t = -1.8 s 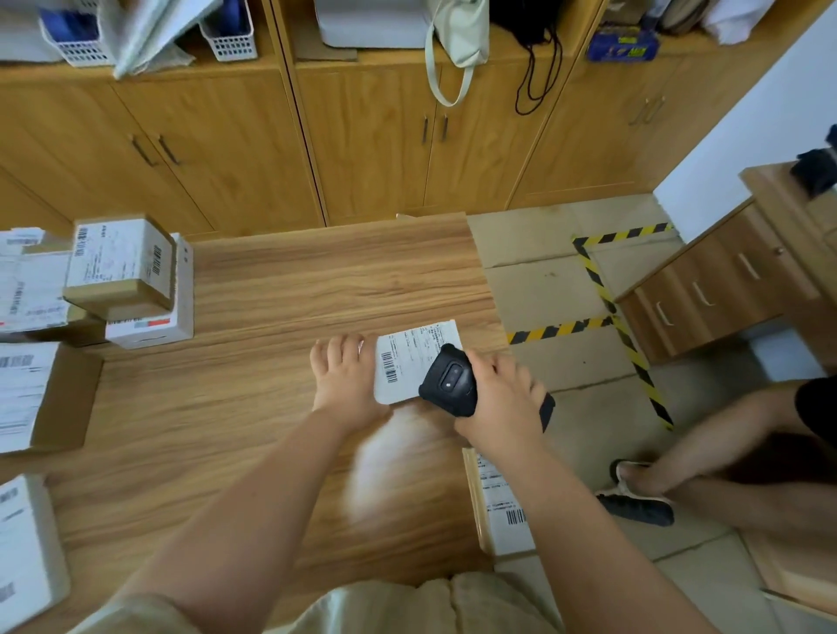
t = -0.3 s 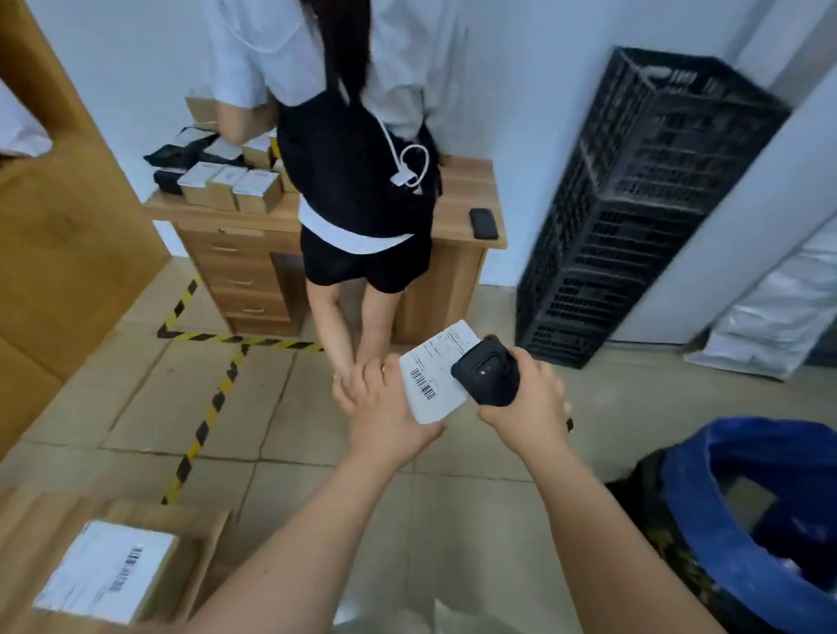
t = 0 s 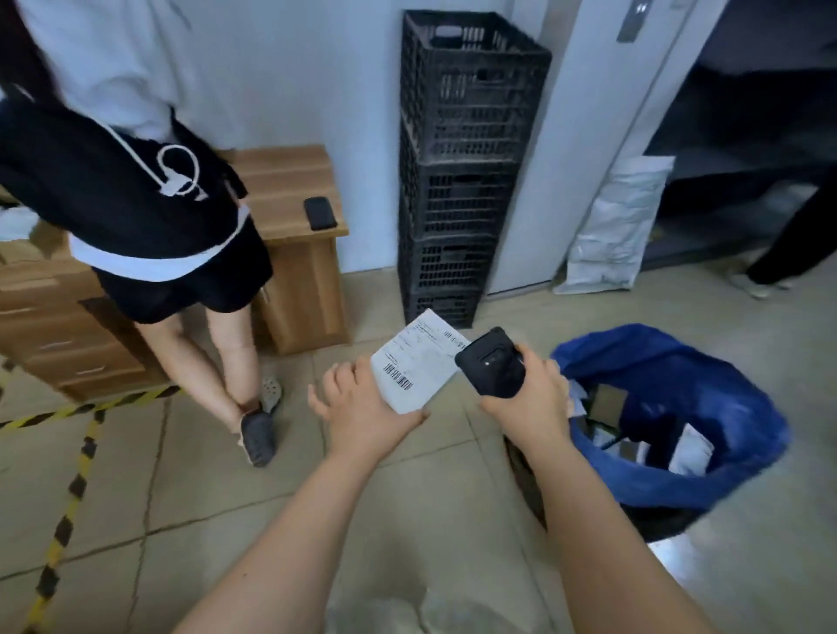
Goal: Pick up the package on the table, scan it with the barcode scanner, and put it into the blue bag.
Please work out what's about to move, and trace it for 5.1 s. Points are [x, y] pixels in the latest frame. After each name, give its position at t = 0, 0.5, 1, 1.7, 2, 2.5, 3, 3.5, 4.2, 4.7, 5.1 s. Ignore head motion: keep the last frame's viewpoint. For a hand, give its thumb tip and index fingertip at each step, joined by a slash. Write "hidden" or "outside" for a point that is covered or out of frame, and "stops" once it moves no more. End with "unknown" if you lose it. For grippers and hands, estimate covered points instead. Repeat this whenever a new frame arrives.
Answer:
black barcode scanner: [492, 363] [646, 359] [743, 373] [674, 402] [651, 414] [688, 384] [729, 310] [612, 267] [254, 435] outside outside
small white labelled box: [418, 361] [583, 347] [656, 350] [632, 395] [619, 412] [618, 420] stops
left hand: [430, 412]/[371, 362] [581, 378]/[554, 323] [652, 361]/[631, 319] [640, 405]/[622, 370] [623, 421]/[614, 386] [657, 375]/[667, 358] [674, 318]/[682, 297] [562, 279]/[541, 250] [168, 562]/[58, 599] outside outside
right hand: [484, 398]/[507, 347] [627, 377]/[675, 352] [717, 377]/[773, 377] [660, 403]/[693, 408] [637, 413]/[669, 422] [672, 386]/[708, 391] [721, 323]/[752, 304] [619, 287]/[619, 246] [289, 458]/[233, 395] outside outside

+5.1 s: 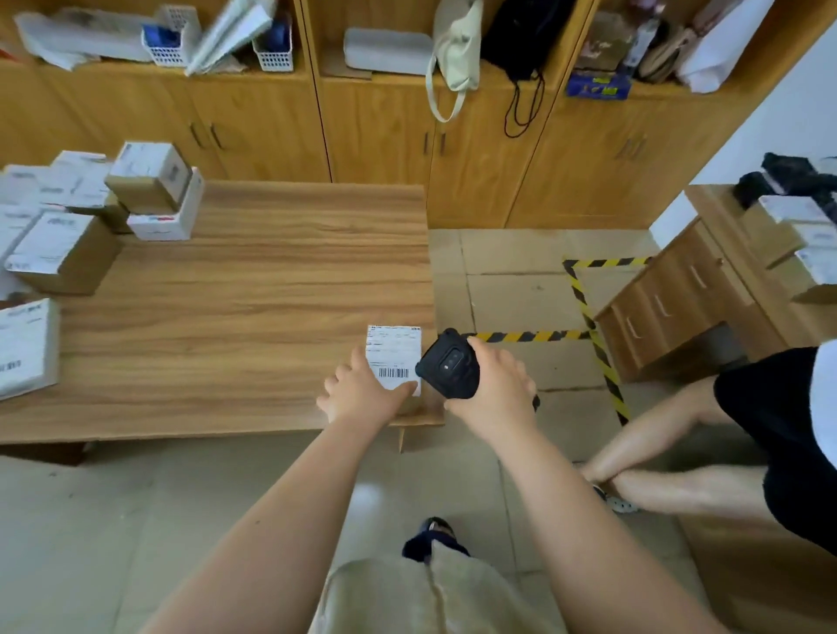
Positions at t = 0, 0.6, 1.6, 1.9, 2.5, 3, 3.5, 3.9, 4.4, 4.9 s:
black barcode scanner: [449, 365] [471, 304] [371, 303] [419, 346] outside hidden hidden hidden outside outside
small brown cardboard box with label: [394, 363] [404, 351] [321, 254] [385, 277] [615, 588] outside outside hidden outside outside
left hand: [413, 383]/[358, 355] [409, 341]/[371, 334] [323, 266]/[282, 240] [379, 289]/[351, 263] [620, 621]/[603, 597] outside unknown
right hand: [446, 399]/[467, 338] [475, 333]/[483, 278] [370, 329]/[390, 281] [405, 372]/[446, 333] outside unknown

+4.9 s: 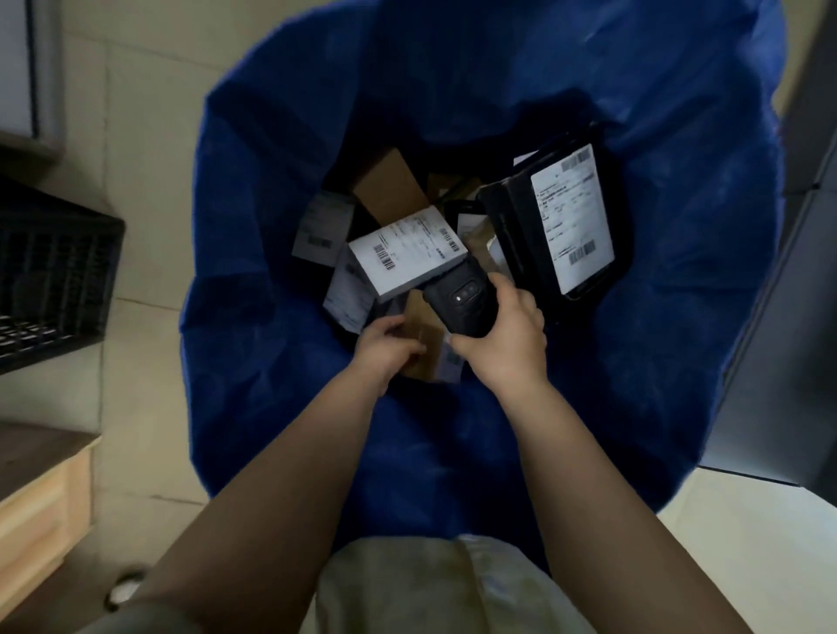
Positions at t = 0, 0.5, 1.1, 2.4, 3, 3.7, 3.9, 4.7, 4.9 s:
black barcode scanner: [462, 298] [465, 296] hidden hidden outside outside outside outside outside
left hand: [424, 351]/[406, 323] [399, 320]/[391, 263] unknown
right hand: [448, 336]/[488, 272] [454, 344]/[504, 258] unknown

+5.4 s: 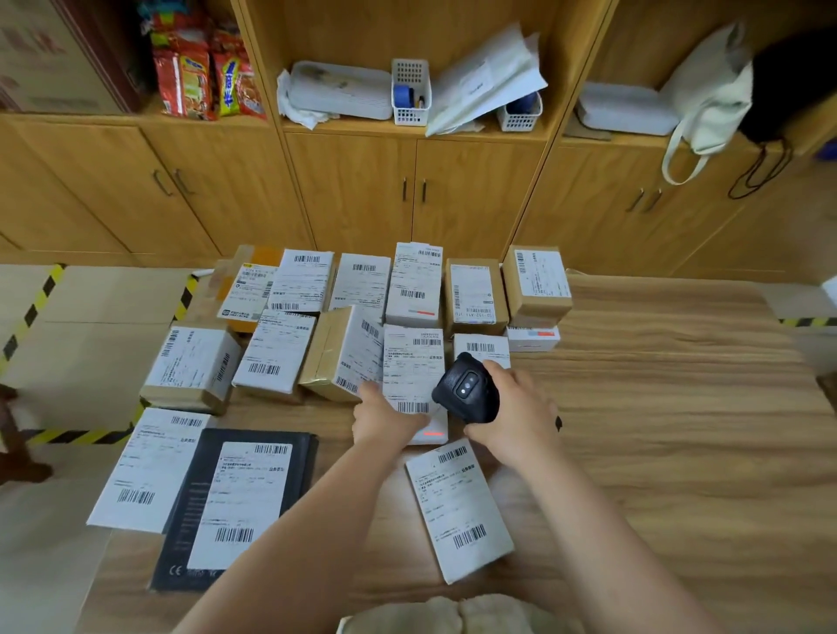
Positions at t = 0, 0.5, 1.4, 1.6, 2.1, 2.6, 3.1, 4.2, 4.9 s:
black barcode scanner: [466, 388] [491, 399] [494, 427] [534, 432] [781, 547] outside hidden hidden hidden
white box with red stripe: [415, 379] [423, 391] [400, 398] [440, 398] [629, 443] outside hidden hidden hidden
left hand: [427, 417]/[380, 394] [423, 434]/[401, 419] [406, 457]/[365, 418] [443, 461]/[416, 430] [629, 503]/[622, 485] outside unknown
right hand: [468, 424]/[484, 358] [486, 439]/[507, 368] [492, 470]/[515, 394] [529, 477]/[556, 400] [749, 583]/[803, 523] outside unknown

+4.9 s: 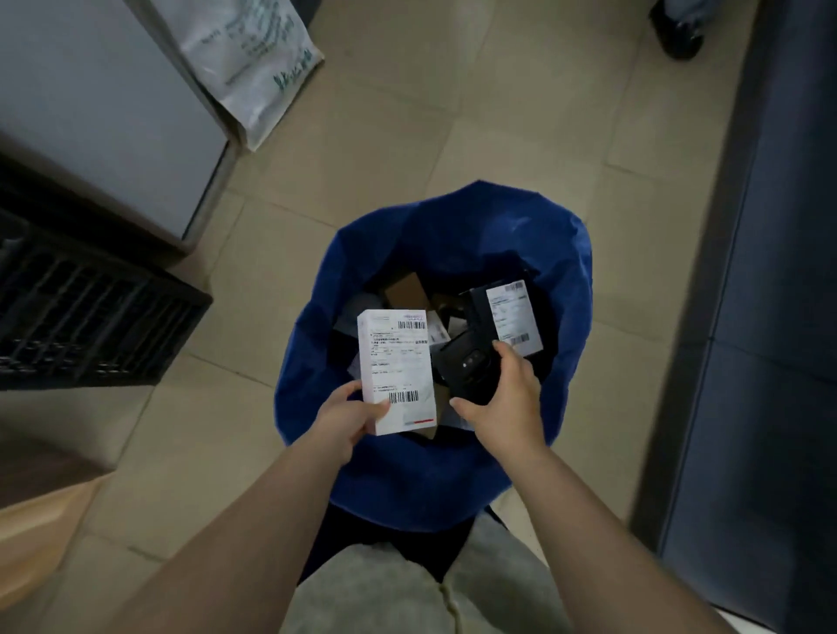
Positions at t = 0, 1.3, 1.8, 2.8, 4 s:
black barcode scanner: [468, 367] [436, 367] [435, 281] [242, 408] hidden
white box with red stripe: [396, 371] [406, 393] [412, 401] [412, 401] hidden
left hand: [389, 404]/[372, 382] [397, 380]/[405, 349] [379, 298]/[374, 226] [176, 485]/[24, 453] unknown
right hand: [452, 396]/[493, 340] [420, 387]/[456, 361] [412, 323]/[465, 254] [315, 461]/[210, 323] unknown

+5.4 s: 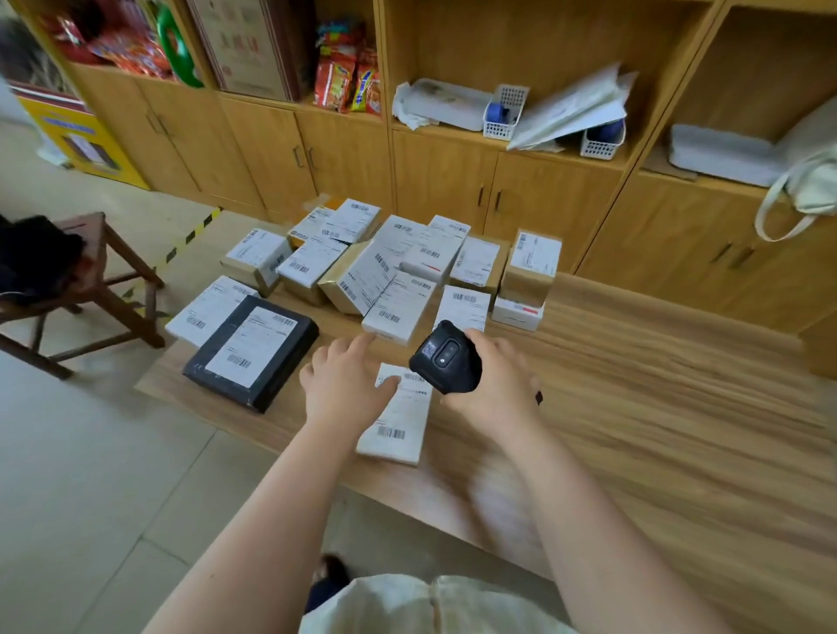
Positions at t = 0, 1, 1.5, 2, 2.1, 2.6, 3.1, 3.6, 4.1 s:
black barcode scanner: [446, 358] [272, 304] [271, 314] [307, 306] [306, 302] [301, 312] [364, 350] outside hidden
white box with green mark: [211, 310] [200, 293] [220, 300] [234, 284] [230, 277] [225, 273] [291, 282] [441, 581] hidden
left hand: [396, 370]/[368, 325] [226, 312]/[194, 282] [237, 327]/[224, 305] [253, 317]/[260, 295] [252, 311]/[256, 286] [250, 306]/[255, 281] [327, 319]/[343, 304] [485, 545]/[516, 517] outside
right hand: [443, 391]/[459, 328] [256, 325]/[295, 291] [254, 334]/[297, 299] [290, 329]/[331, 294] [292, 324]/[333, 286] [289, 335]/[323, 298] [335, 369]/[387, 346] outside unknown

